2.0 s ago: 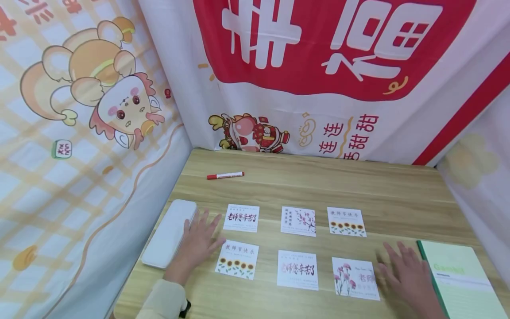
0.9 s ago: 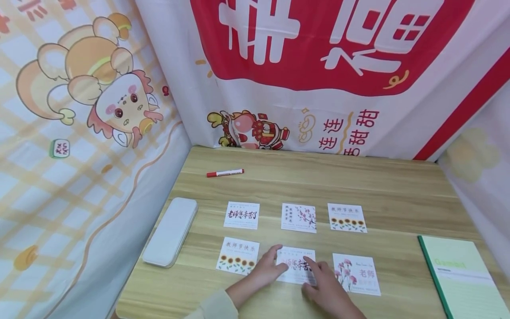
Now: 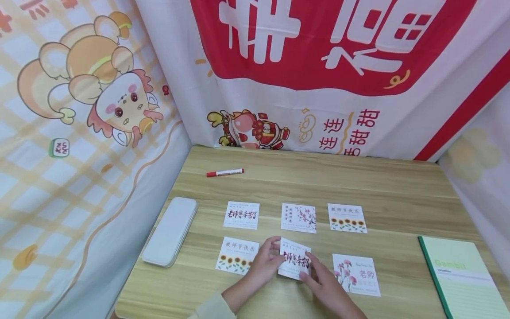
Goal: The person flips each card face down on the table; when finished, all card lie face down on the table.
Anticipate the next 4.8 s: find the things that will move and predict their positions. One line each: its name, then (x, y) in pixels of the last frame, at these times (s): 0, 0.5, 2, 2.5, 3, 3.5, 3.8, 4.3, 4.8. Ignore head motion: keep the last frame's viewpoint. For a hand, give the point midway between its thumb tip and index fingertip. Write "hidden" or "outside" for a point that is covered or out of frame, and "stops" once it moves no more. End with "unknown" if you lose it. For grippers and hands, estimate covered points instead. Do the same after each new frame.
white card with red calligraphy: (294, 260) (299, 260) (312, 257) (301, 254) (300, 258) (297, 267) stops
left hand: (279, 246) (287, 245) (291, 253) (279, 245) (275, 251) (273, 258) stops
right hand: (298, 260) (303, 255) (322, 247) (319, 250) (319, 255) (313, 266) (313, 267) (308, 270) (308, 267)

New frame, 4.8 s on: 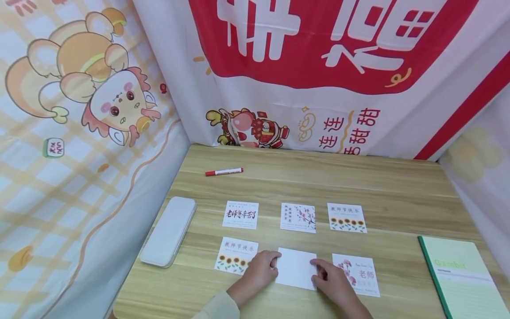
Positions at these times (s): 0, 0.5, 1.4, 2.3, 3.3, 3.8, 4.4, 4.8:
white card with plum blossoms: (298, 217) (298, 217) (297, 215) (308, 210) (306, 210) (300, 213) stops
left hand: (274, 260) (278, 220) (284, 208) (304, 207) (285, 207) (279, 210) stops
right hand: (307, 267) (307, 225) (300, 214) (310, 197) (319, 207) (311, 214) stops

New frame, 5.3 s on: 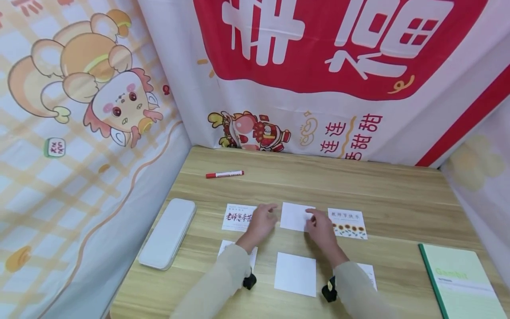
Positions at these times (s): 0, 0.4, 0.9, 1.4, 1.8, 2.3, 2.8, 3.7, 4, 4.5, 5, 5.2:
white card with red calligraphy: (240, 218) (240, 218) (241, 216) (254, 213) (264, 215) (261, 212) (255, 213) (251, 215) stops
left hand: (272, 211) (230, 210) (228, 205) (242, 196) (256, 211) (245, 211) (236, 207) (232, 208) (231, 219) (225, 236) (224, 243) (224, 243)
right hand: (302, 215) (257, 225) (248, 225) (261, 206) (270, 205) (273, 207) (266, 213) (264, 221) (253, 252) (253, 267) (249, 270) (248, 270)

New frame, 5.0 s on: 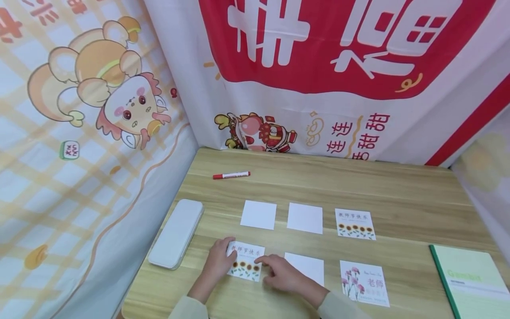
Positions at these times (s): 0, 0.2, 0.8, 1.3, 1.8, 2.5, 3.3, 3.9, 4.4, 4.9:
white card with sunflowers: (244, 261) (244, 261) (244, 259) (251, 257) (262, 262) (270, 259) (267, 251) (265, 249) (254, 256) (252, 258)
left hand: (232, 243) (232, 243) (228, 240) (237, 232) (253, 241) (257, 254) (246, 245) (242, 242) (233, 249) (232, 251)
right hand: (256, 270) (255, 270) (256, 261) (258, 256) (263, 251) (276, 246) (281, 245) (281, 246) (268, 256) (264, 258)

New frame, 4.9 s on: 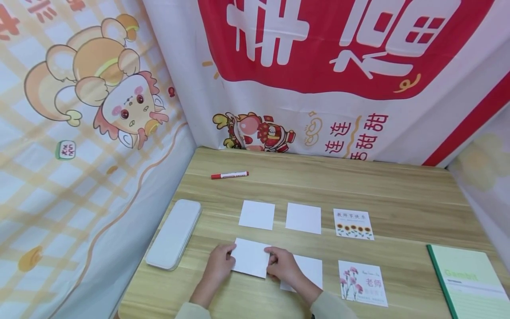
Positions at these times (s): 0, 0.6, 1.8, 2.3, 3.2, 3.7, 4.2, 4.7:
white card with sunflowers: (353, 224) (353, 224) (353, 223) (352, 222) (349, 213) (363, 213) (357, 216) (355, 221)
left hand: (231, 251) (233, 253) (335, 221) (336, 218) (350, 217) (339, 217) (333, 216) (332, 220)
right hand: (263, 259) (262, 258) (365, 223) (361, 224) (354, 204) (371, 206) (370, 216) (368, 222)

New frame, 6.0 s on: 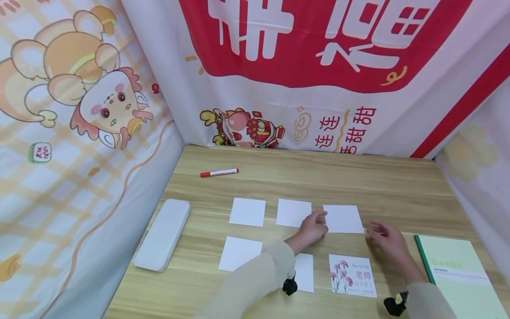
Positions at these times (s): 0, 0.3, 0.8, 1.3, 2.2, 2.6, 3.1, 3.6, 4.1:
white card with pink carnations: (352, 276) (352, 276) (354, 273) (353, 269) (363, 267) (364, 265) (362, 266) (356, 273) (356, 272)
left hand: (323, 221) (322, 239) (332, 257) (334, 253) (352, 263) (344, 262) (334, 260) (332, 267) (335, 269)
right hand: (365, 224) (371, 252) (364, 264) (357, 258) (362, 250) (372, 249) (375, 258) (369, 268) (369, 267)

